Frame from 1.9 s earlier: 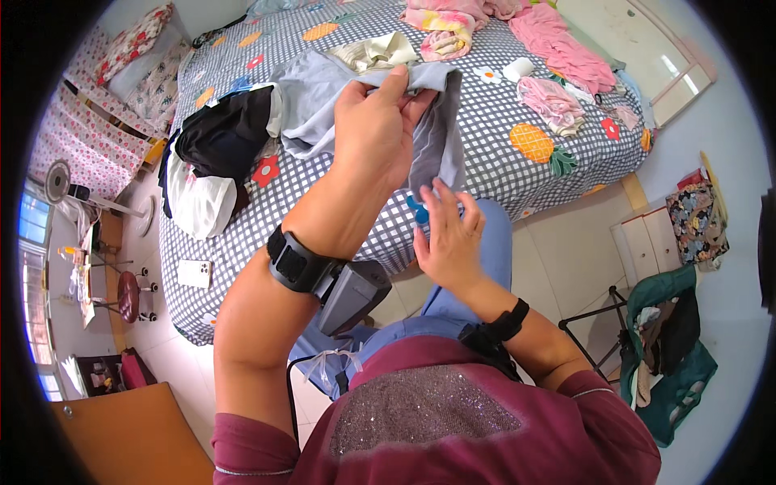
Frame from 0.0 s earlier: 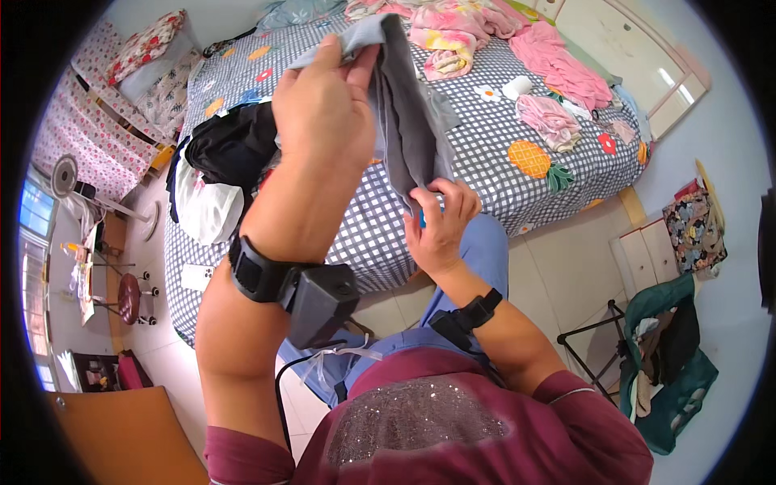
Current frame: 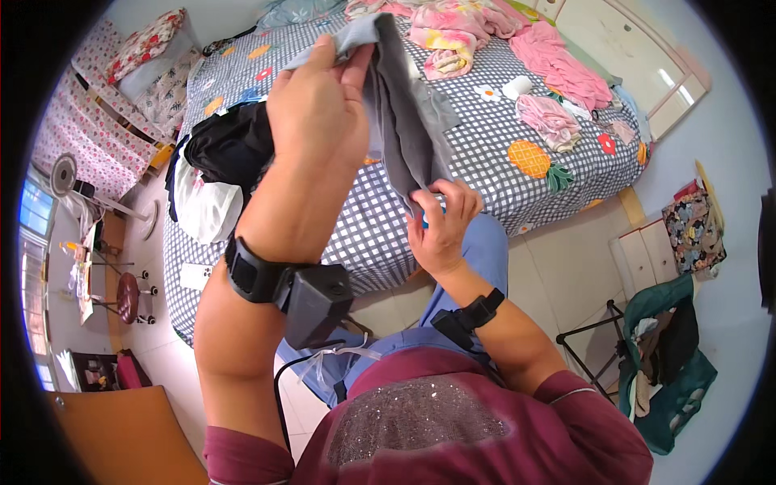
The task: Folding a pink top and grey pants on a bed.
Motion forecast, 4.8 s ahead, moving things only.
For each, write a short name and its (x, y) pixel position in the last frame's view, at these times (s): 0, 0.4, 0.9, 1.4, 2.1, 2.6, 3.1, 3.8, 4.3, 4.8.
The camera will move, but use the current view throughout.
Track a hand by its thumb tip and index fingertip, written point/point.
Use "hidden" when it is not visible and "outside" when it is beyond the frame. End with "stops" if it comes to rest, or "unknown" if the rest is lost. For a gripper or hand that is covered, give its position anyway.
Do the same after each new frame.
light grey pants: (404, 121) (370, 134) (337, 225) (356, 221) (351, 205) (289, 238) (294, 233) (260, 255) (217, 165) outside
left hand: (322, 34)/(329, 39) (255, 85)/(271, 80) (277, 341)/(254, 316) (333, 359)/(337, 352) (345, 352)/(353, 348) (162, 366)/(167, 372) (221, 369)/(221, 365) (212, 369)/(209, 356) unknown
right hand: (413, 212)/(421, 194) (454, 219)/(468, 207) (474, 313)/(477, 310) (478, 322)/(463, 317) (507, 270)/(479, 266) (413, 380)/(382, 392) (307, 359)/(295, 356) (286, 298)/(283, 292) unknown

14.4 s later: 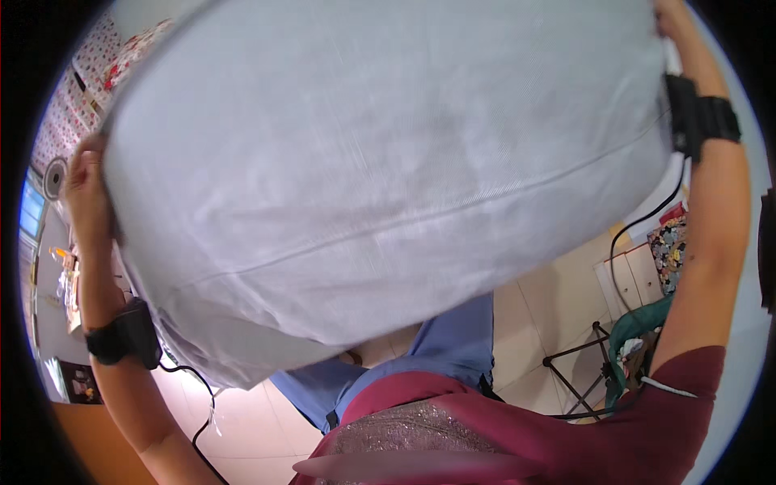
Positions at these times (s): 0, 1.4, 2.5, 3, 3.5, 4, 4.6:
light grey pants: (376, 170) (365, 237) (381, 227) (384, 220) (394, 219) (398, 219) (401, 215)
left hand: (98, 148)/(104, 135) (246, 299)/(221, 299) (237, 283)/(219, 270) (366, 286)/(370, 270) (360, 185)/(364, 173) (359, 165)/(356, 157) (375, 184)/(378, 180)

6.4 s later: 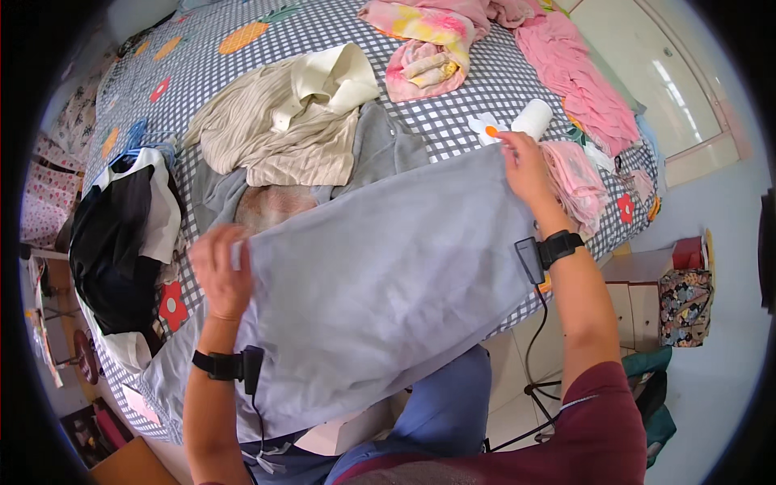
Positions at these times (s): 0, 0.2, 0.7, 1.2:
left hand: (232, 243)/(229, 230) (335, 251)/(347, 226) (293, 256)/(287, 216) (324, 413)/(315, 401)
right hand: (508, 147)/(505, 135) (483, 158)/(478, 141) (474, 190)/(471, 162) (549, 259)/(554, 244)

